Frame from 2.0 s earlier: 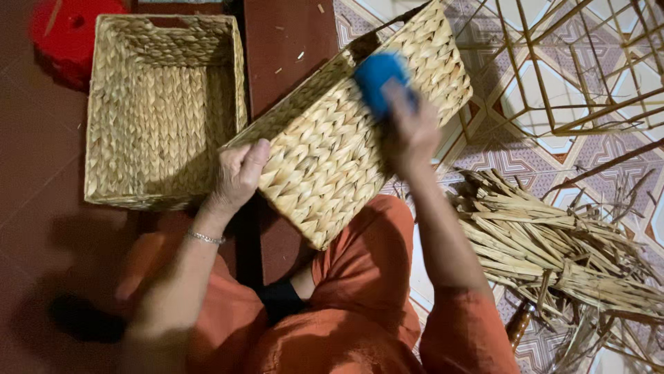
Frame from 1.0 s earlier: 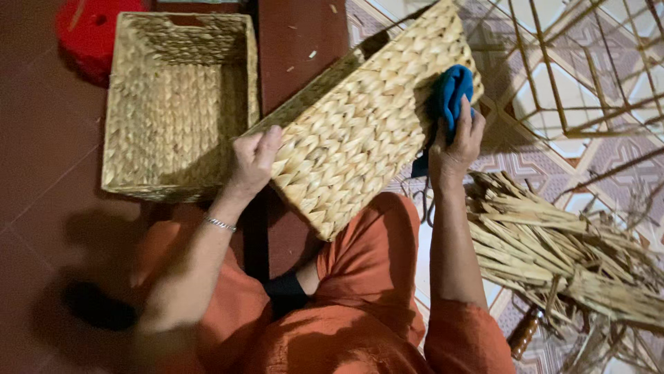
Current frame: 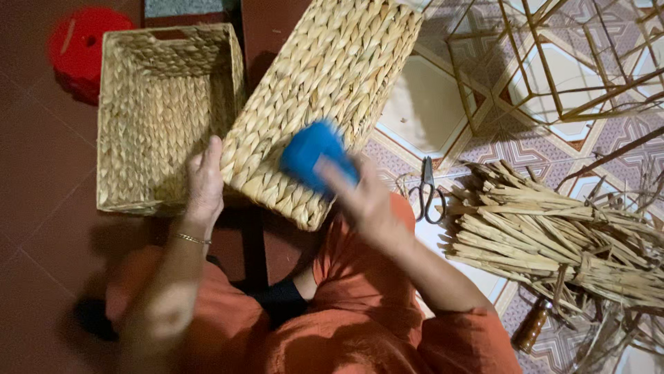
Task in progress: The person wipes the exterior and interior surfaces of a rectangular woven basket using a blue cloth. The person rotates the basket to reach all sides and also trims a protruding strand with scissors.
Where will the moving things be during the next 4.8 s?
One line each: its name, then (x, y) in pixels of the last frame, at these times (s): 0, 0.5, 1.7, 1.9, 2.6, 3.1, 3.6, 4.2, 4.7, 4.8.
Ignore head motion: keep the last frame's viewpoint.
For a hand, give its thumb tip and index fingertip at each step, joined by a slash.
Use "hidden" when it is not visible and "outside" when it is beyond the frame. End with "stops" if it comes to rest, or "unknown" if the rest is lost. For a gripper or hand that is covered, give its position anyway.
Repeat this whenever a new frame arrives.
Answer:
blue cloth: (316, 158) (382, 55) (384, 75) (374, 75) (377, 85) (256, 195) (317, 83) (385, 67) (301, 197) (305, 198)
left hand: (214, 142)/(227, 160) (222, 144)/(237, 146) (229, 138)/(248, 151) (235, 134)/(243, 160) (231, 135)/(251, 149) (232, 140)/(254, 147) (238, 137)/(255, 157) (236, 140)/(256, 147) (231, 142)/(250, 158) (230, 140)/(248, 160)
right hand: (330, 176)/(319, 162) (380, 71)/(387, 46) (395, 91)/(389, 63) (379, 91)/(372, 65) (380, 102)/(374, 77) (306, 206)/(258, 207) (345, 105)/(311, 79) (381, 86)/(381, 59) (331, 217)/(302, 206) (335, 221)/(303, 212)

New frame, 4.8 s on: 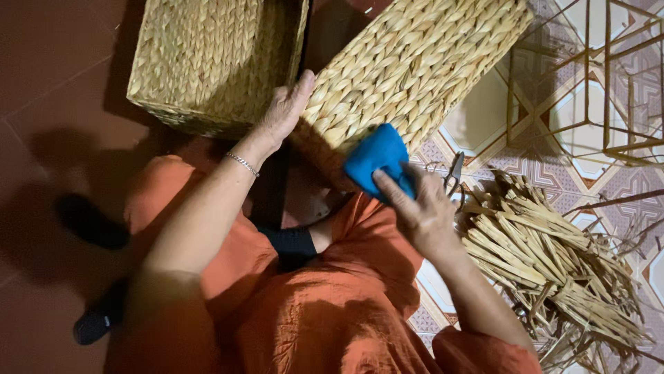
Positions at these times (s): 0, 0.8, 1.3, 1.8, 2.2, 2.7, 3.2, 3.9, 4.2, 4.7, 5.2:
rectangular woven basket: (407, 73) (406, 79) (389, 84) (404, 74) (380, 88) (355, 74) (339, 82) (347, 77) (340, 83) (340, 80) (347, 89)
blue cloth: (378, 161) (387, 166) (463, 96) (523, 59) (500, 67) (486, 65) (471, 68) (276, 103) (426, 98) (278, 131) (449, 124)
left hand: (309, 75)/(313, 103) (316, 94)/(320, 91) (296, 77)/(291, 100) (288, 93)/(297, 82) (305, 178)/(275, 140) (265, 143)/(251, 124) (211, 56)/(218, 63) (230, 64)/(218, 53) (231, 66)/(212, 54) (229, 69)/(223, 52) (280, 89)/(276, 63)
right hand: (397, 193)/(376, 175) (394, 201)/(391, 181) (458, 117)/(474, 95) (522, 64)/(548, 58) (506, 65)/(518, 56) (494, 55)/(506, 44) (473, 73)/(493, 47) (258, 154)/(259, 110) (413, 123)/(423, 100) (279, 176)/(270, 143) (432, 142)/(444, 123)

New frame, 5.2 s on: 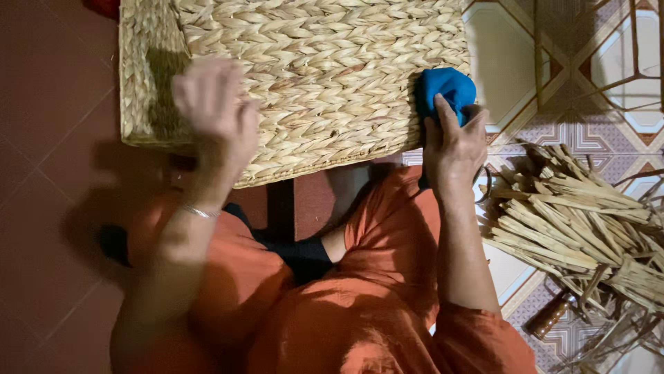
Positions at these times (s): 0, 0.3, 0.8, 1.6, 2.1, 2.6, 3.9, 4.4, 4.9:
rectangular woven basket: (327, 75) (318, 71) (313, 75) (324, 79) (321, 78) (328, 77) (333, 58) stops
blue cloth: (446, 96) (442, 73) (408, 75) stops
black metal scissors: (483, 185) hidden hidden (476, 172) (396, 168) (371, 157) (381, 165) stops
left hand: (253, 91)/(240, 66) (325, 144)/(330, 129) (322, 138)/(318, 134) (322, 136)/(317, 132) (319, 136)/(316, 133) (326, 139)/(321, 136) (206, 100)/(198, 106) (208, 98)/(203, 94) (203, 97)/(199, 106)
right hand: (430, 118)/(440, 95) (432, 102)/(444, 77) (481, 126)/(482, 120) (477, 178)/(485, 170) (392, 195)/(408, 149) (370, 184)/(367, 141) (386, 190)/(397, 155) (386, 187)/(395, 157) (383, 185)/(394, 157)

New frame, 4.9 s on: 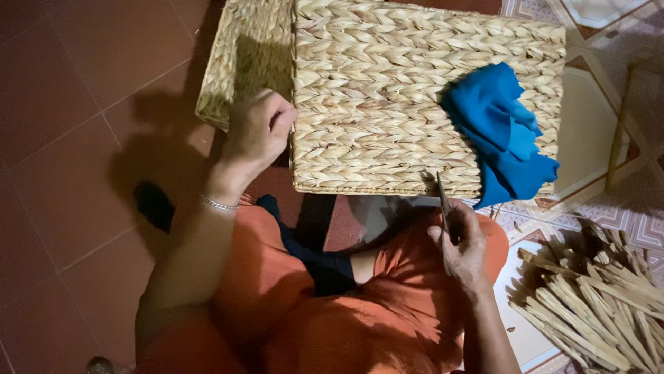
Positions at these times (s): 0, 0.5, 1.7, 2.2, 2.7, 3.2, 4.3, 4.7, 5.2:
rectangular woven basket: (425, 102) (425, 106) (426, 107) (419, 116) (438, 114) (438, 114) (426, 111) (432, 110) (420, 110)
blue cloth: (500, 133) (500, 133) (500, 133) (500, 133) (517, 153) (429, 83) (480, 119) (337, 69) (510, 91)
black metal scissors: (444, 210) (442, 211) (417, 192) (494, 200) (546, 251) (537, 239) (526, 250) stops
left hand: (293, 108)/(286, 115) (287, 108)/(288, 118) (351, 150)/(352, 150) (339, 137)/(347, 131) (476, 172)/(537, 168) (392, 93)/(396, 59) (462, 128)/(487, 114) (327, 77)/(323, 63) (517, 122)/(528, 105)
right hand: (431, 228)/(448, 204) (428, 229)/(446, 205) (414, 213)/(426, 174) (483, 213)/(507, 188) (531, 252)/(558, 243) (528, 239)/(545, 235) (545, 163)/(538, 157) (553, 163)/(543, 155) (551, 160)/(543, 149)

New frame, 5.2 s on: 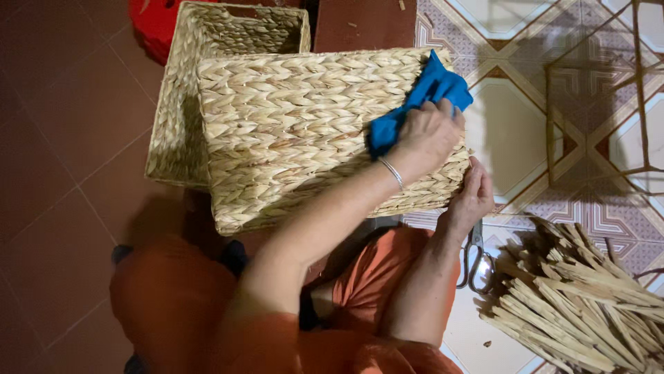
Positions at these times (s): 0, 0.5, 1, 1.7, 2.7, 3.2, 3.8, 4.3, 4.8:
rectangular woven basket: (332, 137) (333, 134) (319, 138) (323, 137) (328, 131) (321, 125) (321, 125) (330, 113) (329, 118)
blue cloth: (425, 102) (225, 90) (392, 171) (374, 179) (337, 207) (348, 188) (332, 163) (240, 188) (483, 162)
left hand: (443, 129)/(450, 111) (218, 98)/(200, 71) (387, 198)/(398, 179) (382, 212)/(388, 198) (360, 235)/(360, 209) (358, 192)/(362, 163) (303, 158)/(290, 118) (236, 135)/(212, 113) (235, 141)/(215, 117)
right hand: (480, 163)/(473, 152) (480, 161)/(472, 154) (477, 161)/(471, 152) (480, 159)/(473, 145) (483, 158)/(472, 141) (466, 170)/(468, 151) (328, 194)/(332, 165) (238, 229)/(216, 195) (461, 187)/(473, 167)

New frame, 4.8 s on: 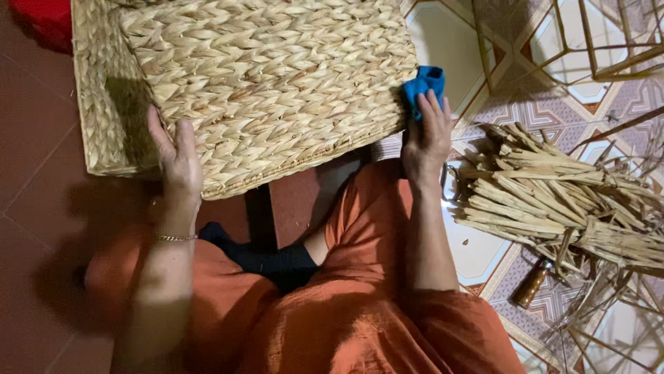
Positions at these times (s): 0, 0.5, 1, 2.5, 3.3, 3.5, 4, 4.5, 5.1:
rectangular woven basket: (275, 83) (284, 89) (284, 86) (284, 92) (276, 102) (269, 101) (290, 98) (278, 66) (302, 84)
blue cloth: (425, 88) (262, 153) (381, 106) (340, 125) (466, 77) (377, 96) (411, 95) (412, 112) (508, 96)
left hand: (183, 124)/(154, 106) (183, 121)/(161, 101) (182, 122)/(159, 103) (176, 125)/(159, 105) (150, 84)/(128, 93) (146, 84)/(132, 81) (177, 71)/(145, 73) (193, 141)/(89, 71) (232, 165)/(157, 96)
right hand: (412, 120)/(418, 96) (269, 186)/(251, 166) (371, 140)/(377, 112) (349, 147)/(344, 118) (485, 87)/(509, 52) (373, 117)/(386, 63) (422, 80)/(432, 50) (426, 97)/(447, 69) (519, 107)/(564, 83)

